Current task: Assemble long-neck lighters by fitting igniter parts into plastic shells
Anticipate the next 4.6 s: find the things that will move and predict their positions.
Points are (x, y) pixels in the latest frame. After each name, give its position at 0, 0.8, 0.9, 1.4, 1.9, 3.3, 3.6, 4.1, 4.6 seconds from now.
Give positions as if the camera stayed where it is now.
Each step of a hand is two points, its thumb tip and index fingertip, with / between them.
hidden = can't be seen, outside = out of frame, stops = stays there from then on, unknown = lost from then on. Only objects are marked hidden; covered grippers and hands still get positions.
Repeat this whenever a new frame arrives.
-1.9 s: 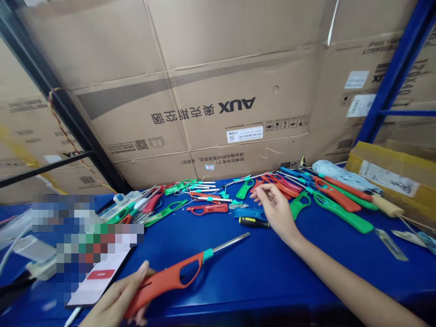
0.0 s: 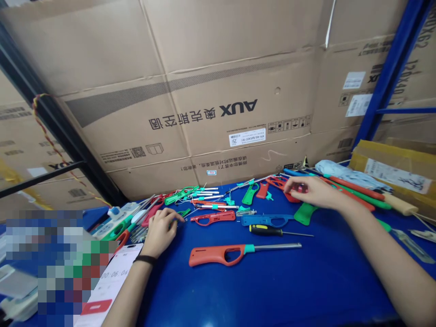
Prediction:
black and yellow screwdriver: (268, 231) (262, 217) stops
left hand: (174, 221)/(183, 223) (177, 227)/(176, 226) (178, 226)/(176, 227) (183, 232)/(179, 231) (178, 237)/(176, 236) (177, 238)/(181, 234) (178, 239)/(178, 238) (177, 234)/(178, 233) (178, 237)/(177, 237)
right hand: (288, 194)/(285, 195) (258, 228)/(261, 219) stops

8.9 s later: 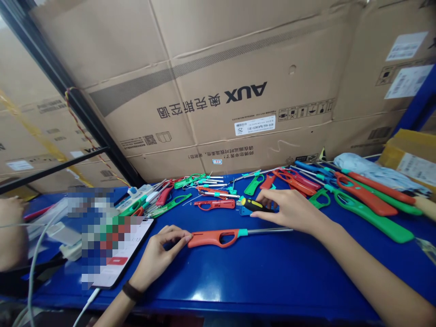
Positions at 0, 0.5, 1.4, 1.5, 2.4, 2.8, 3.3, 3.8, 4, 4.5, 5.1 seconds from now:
orange long-neck lighter with teal collar: (230, 236) (230, 236) (271, 247) (272, 249) (272, 249) (272, 248) (272, 248) (272, 248) (272, 248) (271, 248) (277, 252)
black and yellow screwdriver: (260, 205) (259, 206) (231, 207) (231, 208) (234, 205) (232, 207) (229, 209) (235, 207) (234, 208) (231, 210) (234, 212)
left hand: (190, 237)/(193, 239) (186, 256)/(194, 238) (232, 247)/(236, 236) (232, 247)/(235, 236) (233, 246)/(234, 236) (234, 247)/(234, 236) (233, 247)/(234, 234) (234, 247)/(235, 233) (234, 246)/(235, 234) (233, 247)/(235, 234) (237, 250)/(238, 237)
right hand: (255, 214)/(261, 208) (255, 213)/(260, 206) (227, 208)/(232, 195) (227, 209)/(232, 195) (230, 205)/(237, 192) (227, 208)/(233, 194) (224, 214)/(230, 199) (230, 207)/(236, 194) (229, 210)/(235, 196) (226, 213)/(233, 199) (222, 210)/(227, 205)

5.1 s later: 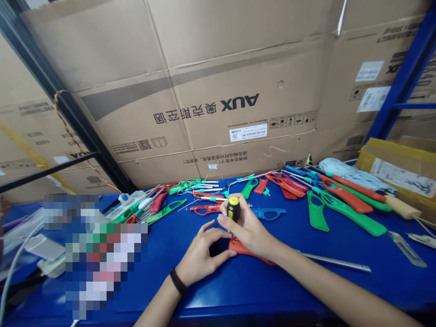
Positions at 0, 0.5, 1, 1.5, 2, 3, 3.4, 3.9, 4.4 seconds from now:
black and yellow screwdriver: (234, 214) (217, 212) (221, 215) (222, 214) (222, 221) (218, 219) (225, 215) (225, 219) (222, 219)
right hand: (223, 212)/(226, 208) (211, 203)/(211, 205) (218, 200)/(214, 202) (220, 199)/(211, 204) (214, 213)/(216, 207) (212, 215)/(210, 209) (220, 207)/(220, 206) (226, 202)/(216, 211) (216, 217)/(218, 209)

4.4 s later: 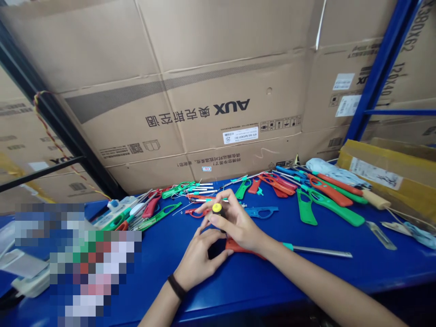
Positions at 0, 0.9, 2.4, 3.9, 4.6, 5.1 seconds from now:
orange long-neck lighter with teal collar: (267, 247) (268, 252) hidden (117, 221) stops
black and yellow screwdriver: (220, 218) (227, 227) (252, 214) (265, 239) stops
red lighter shell half with inner ribs: (199, 213) (199, 213) (199, 213) (217, 220) (212, 222) (211, 224)
red lighter shell cover half: (254, 185) (254, 185) (254, 185) (254, 185) (248, 194) (244, 192)
right hand: (214, 215)/(215, 209) (214, 234)/(234, 219) (242, 220)/(235, 213) (250, 198)/(246, 199) (257, 198)/(245, 193) (252, 194)/(242, 194)

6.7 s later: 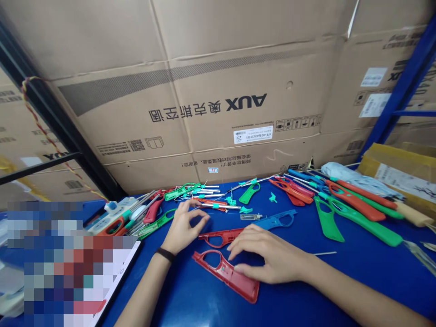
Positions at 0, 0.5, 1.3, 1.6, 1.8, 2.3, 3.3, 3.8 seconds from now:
metal igniter tube with teal collar and wires: (217, 206) (218, 207) (229, 172) (243, 196) (245, 201) (250, 209) (253, 213) (253, 215)
left hand: (207, 218)/(208, 221) (204, 211)/(205, 211) (208, 208)/(197, 190) (215, 211)/(215, 194) (227, 220)/(230, 211) (233, 227)/(234, 218) (221, 214)/(220, 214) (223, 220)/(226, 215)
right hand: (241, 273)/(232, 265) (244, 239)/(241, 243) (228, 178)/(226, 175) (237, 198)/(231, 193) (242, 204)/(236, 203) (244, 213)/(238, 208) (246, 215)/(244, 216) (246, 216)/(245, 221)

